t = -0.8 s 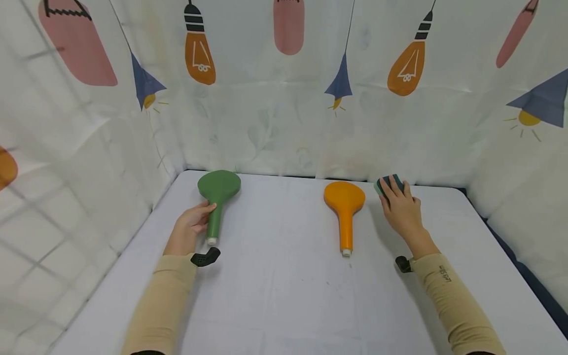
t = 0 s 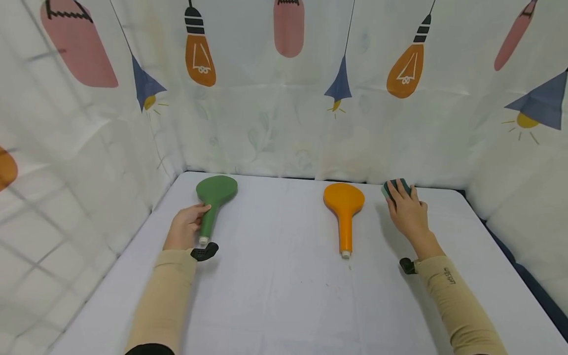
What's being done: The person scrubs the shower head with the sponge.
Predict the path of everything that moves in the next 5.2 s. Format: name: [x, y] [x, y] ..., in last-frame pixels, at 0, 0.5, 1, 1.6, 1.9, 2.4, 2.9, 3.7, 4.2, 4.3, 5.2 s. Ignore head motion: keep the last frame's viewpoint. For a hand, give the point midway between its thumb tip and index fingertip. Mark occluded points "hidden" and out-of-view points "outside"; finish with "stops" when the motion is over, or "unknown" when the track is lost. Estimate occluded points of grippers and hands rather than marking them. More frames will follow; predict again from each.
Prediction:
orange shower head: [344, 208] [344, 208] [344, 208] [344, 208] [344, 208] [344, 208] [344, 208] [337, 207] [329, 201] [327, 199] [315, 198]
green scouring sponge: [396, 188] [399, 190] [401, 192] [400, 191] [400, 191] [402, 189] hidden hidden [386, 188] [381, 187] [342, 186]
left hand: [196, 207] [194, 205] [193, 203] [245, 188] [288, 196] [323, 213] [329, 217] [329, 221] [313, 218] [310, 217] [296, 208]

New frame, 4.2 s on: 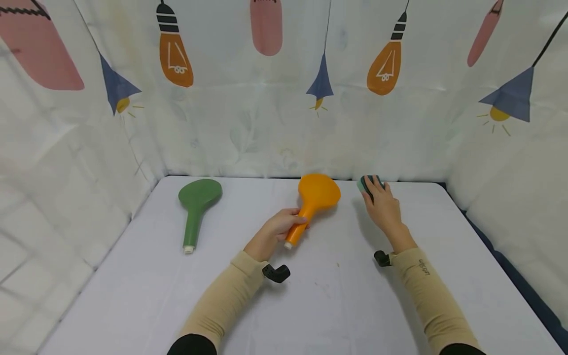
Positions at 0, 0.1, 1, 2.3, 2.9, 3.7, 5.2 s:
orange shower head: [314, 200] [312, 198] [301, 198] [287, 197] [289, 198] [291, 200] [285, 197]
green scouring sponge: [370, 184] [365, 184] [327, 185] [297, 188] [312, 184] [301, 178] [299, 188]
left hand: [299, 218] [296, 217] [281, 209] [266, 209] [268, 210] [272, 212] [266, 209]
right hand: [358, 184] [353, 184] [314, 187] [283, 199] [300, 189] [291, 183] [286, 197]

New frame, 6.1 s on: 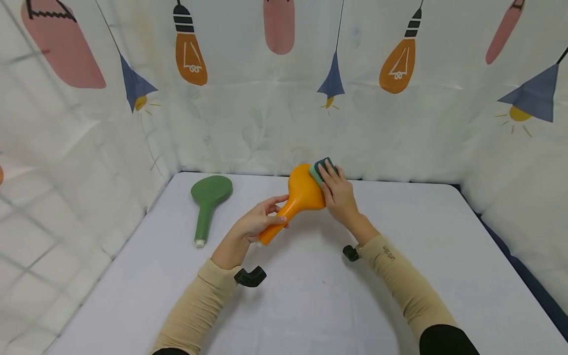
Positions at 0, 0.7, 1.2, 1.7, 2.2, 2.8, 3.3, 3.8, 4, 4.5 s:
orange shower head: [300, 196] [303, 203] [303, 203] [307, 206] [298, 198] [295, 192] [291, 192] [296, 191] [298, 193] [305, 205]
green scouring sponge: [322, 172] [312, 171] [308, 176] [314, 172] [316, 182] [324, 177] [305, 188] [328, 173] [328, 175] [297, 182]
right hand: [311, 175] [299, 175] [295, 181] [300, 174] [305, 187] [315, 182] [293, 202] [320, 176] [321, 175] [284, 192]

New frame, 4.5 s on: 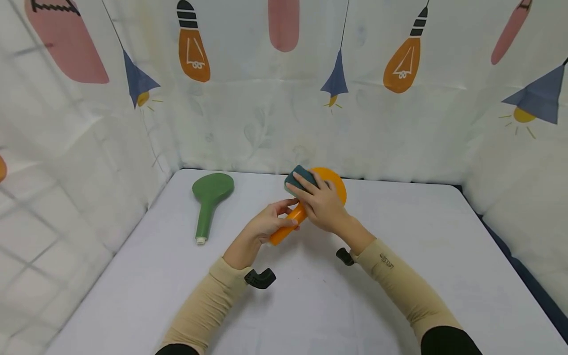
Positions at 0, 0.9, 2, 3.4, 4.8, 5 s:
orange shower head: [307, 204] [304, 201] [293, 193] [297, 189] [304, 196] [303, 198]
green scouring sponge: [300, 180] [313, 183] [307, 190] [336, 177] [323, 176] [313, 181]
left hand: [291, 211] [287, 210] [278, 203] [281, 208] [286, 206] [286, 205]
right hand: [286, 190] [298, 193] [294, 203] [330, 179] [311, 182] [300, 191]

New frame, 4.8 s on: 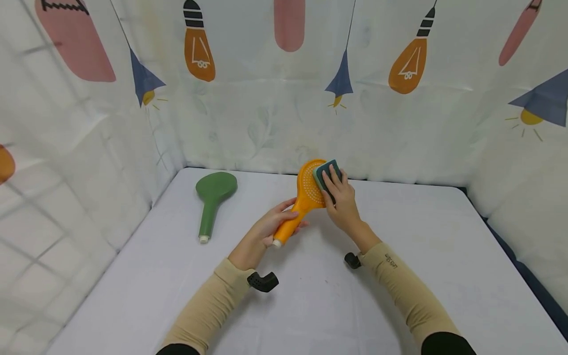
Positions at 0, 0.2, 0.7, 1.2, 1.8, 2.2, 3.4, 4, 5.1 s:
orange shower head: [308, 196] [307, 198] [310, 198] [312, 199] [333, 190] [310, 194] [301, 186] stops
green scouring sponge: [328, 177] [317, 182] [320, 171] [341, 165] [302, 174] [339, 168] [329, 178] [320, 179] [317, 179]
left hand: [290, 206] [289, 205] [292, 204] [290, 208] [296, 211] [289, 203] [279, 194] stops
right hand: [315, 183] [304, 191] [306, 182] [325, 169] [287, 186] [324, 173] [315, 185] [305, 191] [302, 189]

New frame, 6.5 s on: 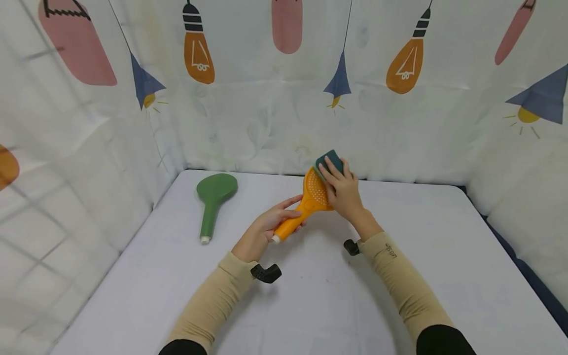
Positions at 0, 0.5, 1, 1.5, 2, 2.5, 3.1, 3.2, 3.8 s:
orange shower head: [313, 198] [307, 187] [295, 181] [293, 179] [277, 177] [279, 177] [264, 175] [264, 174] [270, 174]
green scouring sponge: [329, 166] [341, 170] [336, 175] [325, 178] [315, 188] [304, 190] [307, 209] [306, 204] [296, 194]
left hand: [294, 205] [287, 195] [283, 194] [279, 193] [275, 186] [272, 184] [257, 180] [259, 180] [267, 184]
right hand: [312, 175] [328, 174] [324, 180] [314, 186] [303, 200] [291, 202] [296, 223] [295, 216] [283, 211]

